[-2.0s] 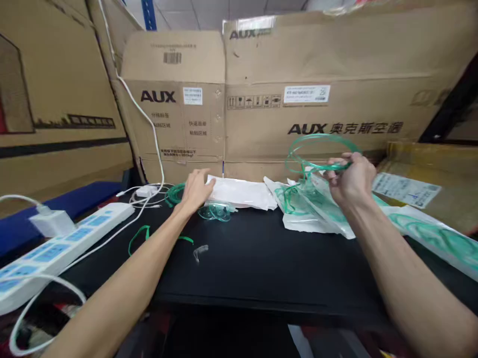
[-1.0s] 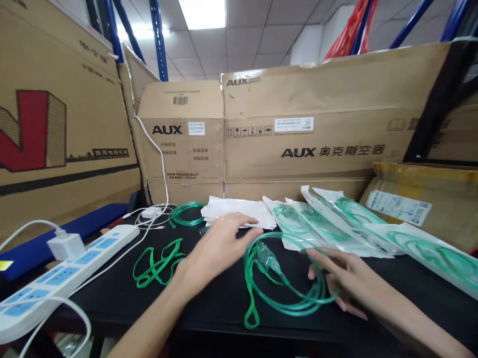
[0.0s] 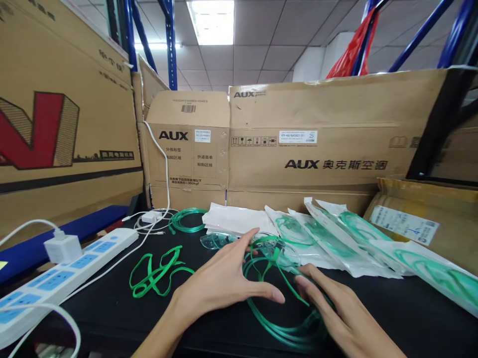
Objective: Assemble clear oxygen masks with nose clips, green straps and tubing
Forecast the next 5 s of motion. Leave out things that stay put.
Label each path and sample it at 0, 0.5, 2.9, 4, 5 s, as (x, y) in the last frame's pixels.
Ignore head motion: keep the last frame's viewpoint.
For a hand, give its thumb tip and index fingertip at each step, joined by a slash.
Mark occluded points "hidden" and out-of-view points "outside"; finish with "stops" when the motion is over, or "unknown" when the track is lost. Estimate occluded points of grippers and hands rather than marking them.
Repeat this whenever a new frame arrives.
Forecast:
coil of green tubing: (288, 298) (283, 294) (293, 312) (289, 271) (189, 218)
clear oxygen mask: (270, 253) (271, 300) (216, 270) stops
green elastic strap: (275, 268) (277, 308) (197, 291) stops
left hand: (282, 300)/(254, 228) (275, 321)/(263, 301) (236, 307)/(278, 328) (281, 260)/(277, 262) (195, 231)/(190, 226)
right hand: (302, 287)/(294, 269) (289, 318)/(276, 292) unknown

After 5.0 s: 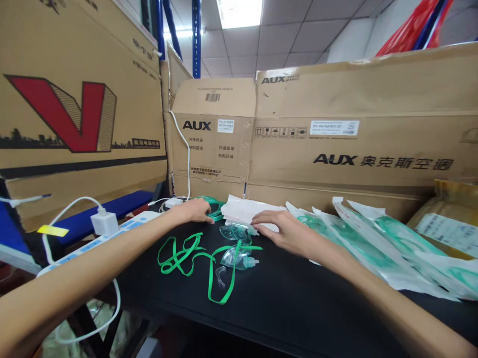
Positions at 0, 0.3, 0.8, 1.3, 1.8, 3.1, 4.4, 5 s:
clear oxygen mask: (238, 259) (238, 259) (248, 249) (282, 247) (281, 261) (299, 237) (309, 224) (313, 218)
green elastic strap: (220, 273) (220, 273) (225, 257) (279, 262) (276, 268) (272, 246) (284, 237) (279, 243)
left hand: (215, 220)/(209, 215) (216, 218)/(223, 204) (247, 223)/(246, 214) (234, 261)/(227, 261) (218, 270)/(223, 269) (252, 237)/(246, 245) (266, 241)/(261, 248) (276, 248)/(270, 256)
right hand: (256, 226)/(250, 229) (256, 239)/(250, 239) (245, 258)/(236, 231) (284, 235)/(289, 250) (276, 256)/(280, 259) (292, 241)/(290, 239) (301, 226)/(302, 227) (308, 215)/(302, 215)

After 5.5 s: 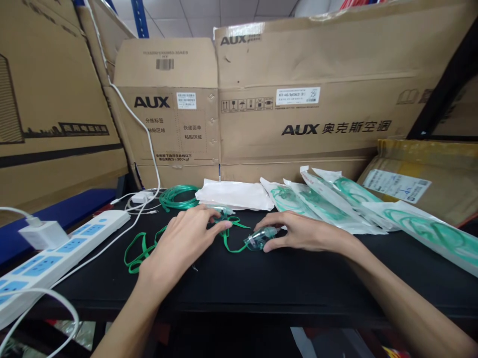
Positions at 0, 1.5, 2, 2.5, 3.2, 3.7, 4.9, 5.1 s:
clear oxygen mask: (261, 238) (261, 239) (260, 240) (259, 238) (255, 225) (247, 214) (251, 225) (254, 222)
green elastic strap: (232, 239) (124, 275) (136, 257) (146, 240) (150, 244) stops
metal nose clip: hidden (253, 243) (251, 242) (252, 241) (246, 221) hidden (251, 220) (253, 215)
left hand: (229, 221)/(220, 220) (169, 228)/(171, 214) unknown
right hand: (264, 249)/(254, 232) (265, 248)/(252, 230) (265, 248)/(252, 231) (263, 247)/(253, 231) (256, 232)/(253, 228) (249, 216)/(245, 201) (249, 217)/(241, 210) (251, 214)/(245, 207)

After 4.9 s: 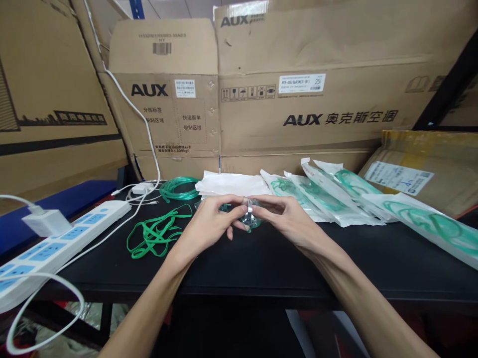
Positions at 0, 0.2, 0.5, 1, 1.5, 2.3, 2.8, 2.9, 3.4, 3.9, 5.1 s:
clear oxygen mask: (250, 214) (253, 212) (254, 213) (252, 213) (253, 213) (263, 212) (264, 209) (264, 211) (265, 217) (261, 227) (253, 215)
metal nose clip: (249, 209) (252, 205) (252, 203) (250, 203) (252, 203) (249, 214) (251, 210) (250, 211) (253, 220) hidden (195, 249)
left hand: (249, 207)/(251, 207) (248, 201)/(246, 198) (256, 207)/(253, 210) (256, 207)/(254, 212) (254, 209)/(252, 211) (257, 217)/(260, 203) (256, 216)/(260, 202) (255, 218)/(258, 204) (257, 220)/(260, 212) (256, 220)/(258, 218) (210, 215)/(212, 209)
right hand: (248, 206)/(240, 199) (250, 203)/(244, 197) (251, 201)/(245, 194) (251, 205)/(242, 196) (251, 202)/(242, 197) (260, 219)/(257, 205) (257, 209)/(256, 205) (256, 212)/(256, 207) (256, 214)/(257, 214) (256, 237)/(253, 225) (248, 219)/(244, 208)

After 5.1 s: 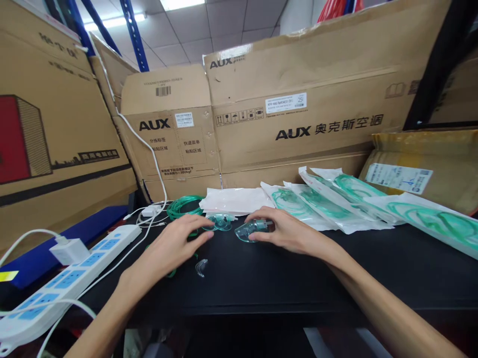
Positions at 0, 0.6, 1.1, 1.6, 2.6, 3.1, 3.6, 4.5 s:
clear oxygen mask: (252, 230) (229, 216) (225, 220) stops
white and clear packaging pouch: (426, 219) (426, 219) (426, 219) (426, 219) (431, 230) (351, 199) (239, 155) (238, 162)
coil of green tubing: hidden hidden hidden hidden (437, 229) (345, 192) (254, 155) (240, 159)
left hand: (212, 233)/(214, 226) (218, 216)/(217, 216) (217, 216)/(216, 216) (214, 214)/(214, 215) (208, 203)/(212, 205) (208, 202)/(213, 203) (263, 147)/(274, 154) (223, 149)/(241, 165)
right hand: (249, 234)/(244, 223) (232, 217)/(231, 209) (230, 225)/(227, 216) (229, 223)/(227, 212) (379, 192)/(385, 190) unknown

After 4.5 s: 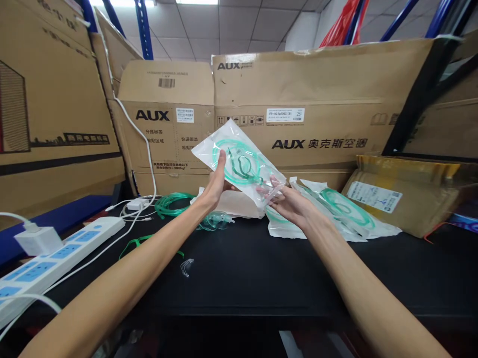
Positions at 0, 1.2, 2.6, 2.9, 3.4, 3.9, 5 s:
white and clear packaging pouch: (239, 164) (231, 182) (230, 203) stops
coil of green tubing: (239, 162) (276, 184) (263, 205) (258, 257) (254, 264) (252, 263) (256, 269)
clear oxygen mask with green strap: (242, 164) (268, 188) (257, 215) (250, 262) (251, 263) (256, 243) (240, 265)
left hand: (224, 150)/(239, 168) (207, 177)/(205, 180) (228, 198)/(231, 194) (239, 234)/(247, 227) (231, 248)/(247, 238) (230, 222)/(238, 222) (240, 262)/(233, 262)
right hand: (269, 178)/(265, 175) (299, 167)/(293, 170) (277, 179)/(278, 191) (275, 228)/(273, 232) (270, 261)/(270, 266) (276, 248)/(275, 251) (263, 270)/(256, 270)

